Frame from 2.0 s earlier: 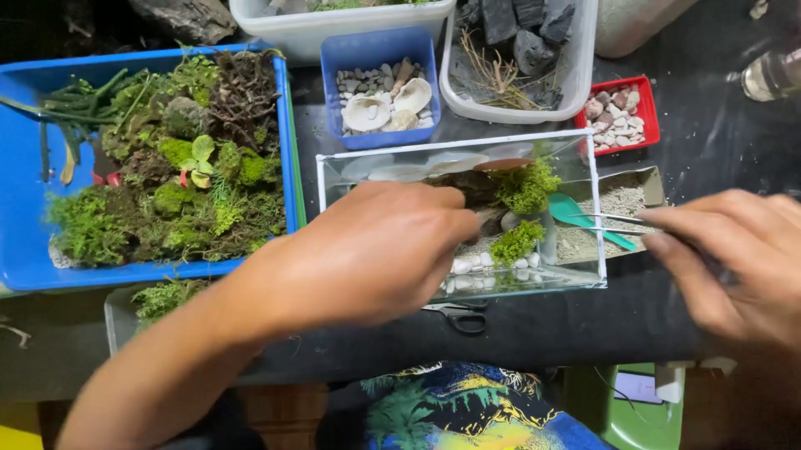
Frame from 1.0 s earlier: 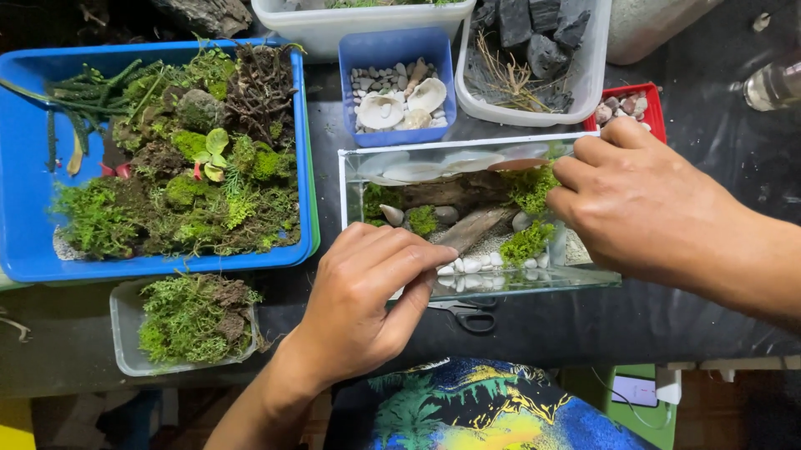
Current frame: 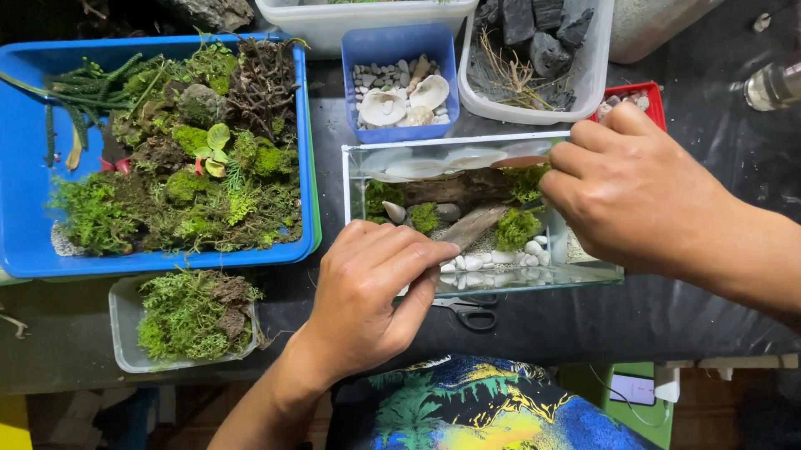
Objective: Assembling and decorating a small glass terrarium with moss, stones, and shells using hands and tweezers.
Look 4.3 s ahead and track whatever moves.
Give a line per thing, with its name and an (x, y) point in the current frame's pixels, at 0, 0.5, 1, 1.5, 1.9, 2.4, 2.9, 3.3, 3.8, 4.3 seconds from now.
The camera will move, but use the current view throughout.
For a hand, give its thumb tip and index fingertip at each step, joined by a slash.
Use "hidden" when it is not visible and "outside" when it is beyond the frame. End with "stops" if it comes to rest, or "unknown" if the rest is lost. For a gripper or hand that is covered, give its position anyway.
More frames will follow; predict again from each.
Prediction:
left hand: (433, 263)/(453, 256) (436, 265)/(454, 257) (446, 259)/(474, 264) (476, 262)/(467, 271) (470, 254)/(463, 267) (464, 255)/(460, 270) (459, 252)/(486, 265) (468, 246)/(521, 242) (471, 245)/(518, 253) (476, 223)/(528, 218)
right hand: (565, 175)/(582, 199) (583, 179)/(597, 200) (571, 207)/(589, 223) (576, 195)/(591, 220) (572, 195)/(588, 218) (578, 196)/(592, 221) (579, 194)/(593, 223) (582, 198)/(600, 220) (605, 205)/(617, 195) (633, 215)/(638, 205)

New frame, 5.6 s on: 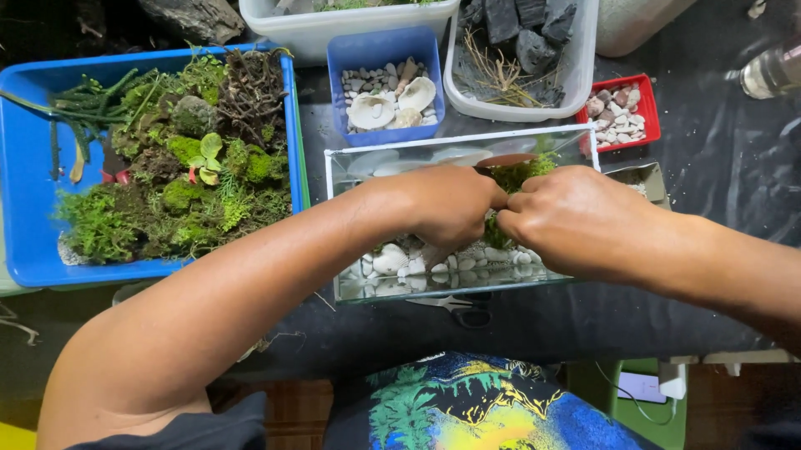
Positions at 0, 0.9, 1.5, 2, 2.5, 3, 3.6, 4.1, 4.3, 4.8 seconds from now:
metal tweezers: hidden hidden (600, 195) (615, 190) (650, 180) (656, 183) (648, 190) (650, 185) stops
bushy green moss clump: (496, 230) (511, 225) stops
left hand: (466, 215)/(494, 229) (471, 215)/(499, 215) (377, 239)/(398, 211) (228, 263)/(245, 237) (178, 215)/(188, 196) (239, 194)/(225, 184) (217, 181)/(223, 185) (185, 184)/(193, 190) (173, 179)/(179, 180) (196, 182)/(195, 165)
right hand: (533, 221)/(534, 233) (589, 207)/(598, 204) (644, 211)/(673, 197) (633, 222)/(655, 216) (636, 212)/(655, 181) (637, 206)/(648, 188) (631, 216)/(656, 186) (634, 212)/(651, 187) stops

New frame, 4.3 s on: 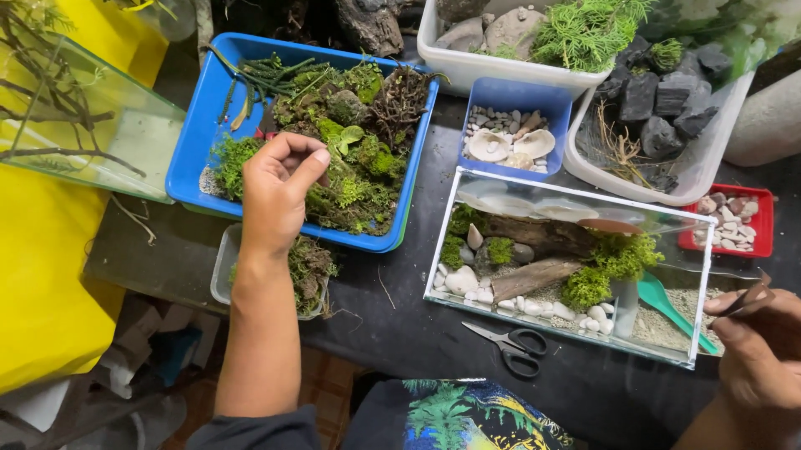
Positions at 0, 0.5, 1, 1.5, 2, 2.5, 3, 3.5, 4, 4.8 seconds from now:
metal tweezers: (747, 297) (742, 295) (744, 295) (743, 294) (747, 297) (599, 277) (548, 257) (564, 254) (568, 252) (398, 214)
left hand: (325, 153)/(328, 155) (334, 161)/(340, 147) (344, 166)/(340, 168) (349, 166)/(347, 163) (379, 189)/(379, 181) (472, 243)/(472, 241) (449, 231)/(451, 232) (328, 170)/(348, 152) (361, 208)/(366, 219) (342, 225)/(349, 199)
right hand: (724, 317)/(744, 299) (721, 314)/(745, 296) (722, 315)/(748, 298) (722, 314)/(743, 298) (729, 317)/(757, 301) (627, 310)/(633, 290) (576, 286)/(582, 274) (588, 279)/(598, 272) (593, 282)/(602, 270) (427, 197)/(434, 212)

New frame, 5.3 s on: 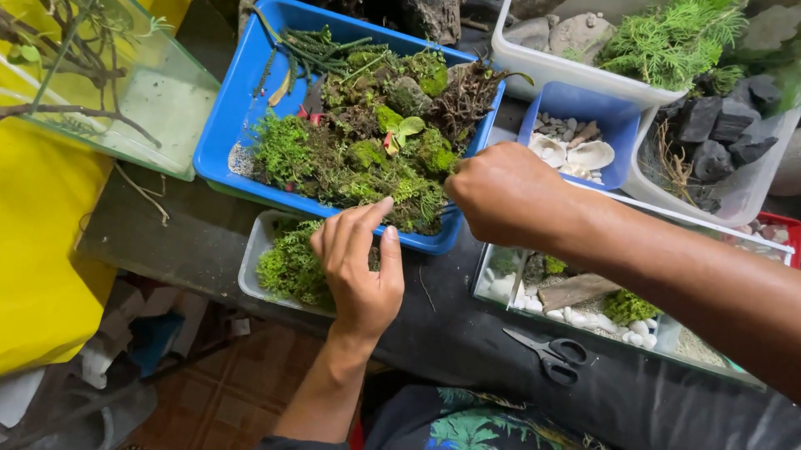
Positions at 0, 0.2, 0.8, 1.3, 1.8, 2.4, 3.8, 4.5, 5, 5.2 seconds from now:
metal tweezers: (449, 206) (449, 208) (545, 202) (588, 265) hidden hidden hidden (613, 265) (643, 292) (640, 292)
tiny moss tuft: hidden hidden (478, 205) (541, 263) (535, 264) (535, 265) (535, 270) hidden hidden hidden
left hand: (389, 227)/(394, 200) (394, 226)/(400, 203) (420, 240)/(424, 221) (446, 263)/(457, 254) (447, 259)/(458, 249) (446, 259)/(459, 249) (449, 261)/(461, 252) (405, 197)/(407, 176) (418, 195)/(402, 191) (421, 199)/(414, 151)
right hand: (482, 195)/(479, 208) (481, 189)/(478, 205) (559, 201)/(572, 203) (615, 261)/(628, 275) (604, 260)/(605, 281) (600, 268)/(600, 279) (596, 263)/(608, 287) (643, 276)/(649, 275) (674, 315)/(680, 312) (673, 317)/(676, 316)

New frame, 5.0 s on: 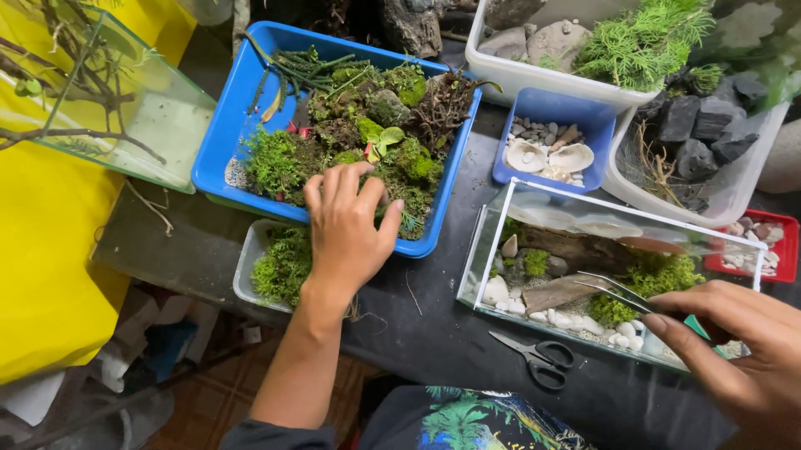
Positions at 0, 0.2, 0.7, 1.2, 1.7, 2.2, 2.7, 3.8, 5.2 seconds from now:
metal tweezers: (617, 291) (616, 291) (616, 292) (615, 294) (616, 294) (617, 294) (618, 294) (616, 296) (410, 185)
lime green moss sprig: (389, 195) (389, 195) (389, 195) (389, 195) (389, 195) (390, 203) (356, 190) (290, 162) (290, 162)
left hand: (398, 201)/(383, 197) (402, 204)/(393, 159) (375, 201)/(376, 200) (366, 185)/(366, 185) (354, 179)/(359, 166) (396, 207)/(379, 192) (354, 198)/(350, 188) (383, 205)/(391, 183) (339, 226)/(355, 210)
right hand: (646, 313)/(654, 310) (648, 315)/(652, 314) (645, 316)/(650, 313) (644, 318)/(649, 314) (645, 317)/(649, 317) (646, 316)/(651, 314) (645, 313)/(651, 312) (644, 318)/(652, 311) (428, 181)/(451, 190)

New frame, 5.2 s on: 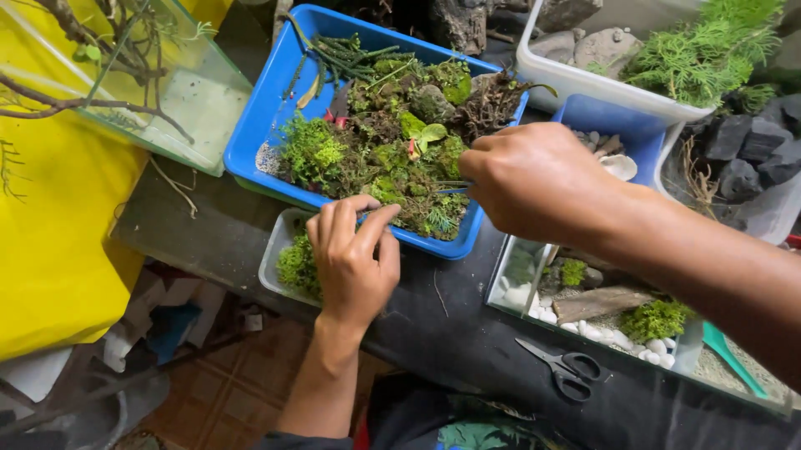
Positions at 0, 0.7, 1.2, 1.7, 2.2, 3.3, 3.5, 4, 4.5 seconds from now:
metal tweezers: (454, 186) (457, 180) (459, 175) (607, 232) (619, 268) (635, 275) (663, 275) (710, 307) (694, 298)
small moss piece: hidden hidden (462, 164) (546, 218) (565, 253) (598, 258) (623, 256) (658, 269) (658, 259)
left hand: (379, 223)/(397, 208) (384, 228)/(400, 218) (391, 237)/(408, 227) (425, 244)/(444, 237) (464, 265)/(483, 258) (478, 273)/(497, 266) (492, 270)/(508, 264) (638, 286)/(658, 241) (641, 265)/(645, 257)
right hand: (472, 184)/(497, 195) (459, 182)/(462, 192) (492, 159)/(515, 191) (639, 251)/(656, 239) (660, 269)/(685, 296) (664, 282)/(680, 293) (692, 287)/(705, 290) (756, 339)/(759, 328) (734, 338)/(744, 314)

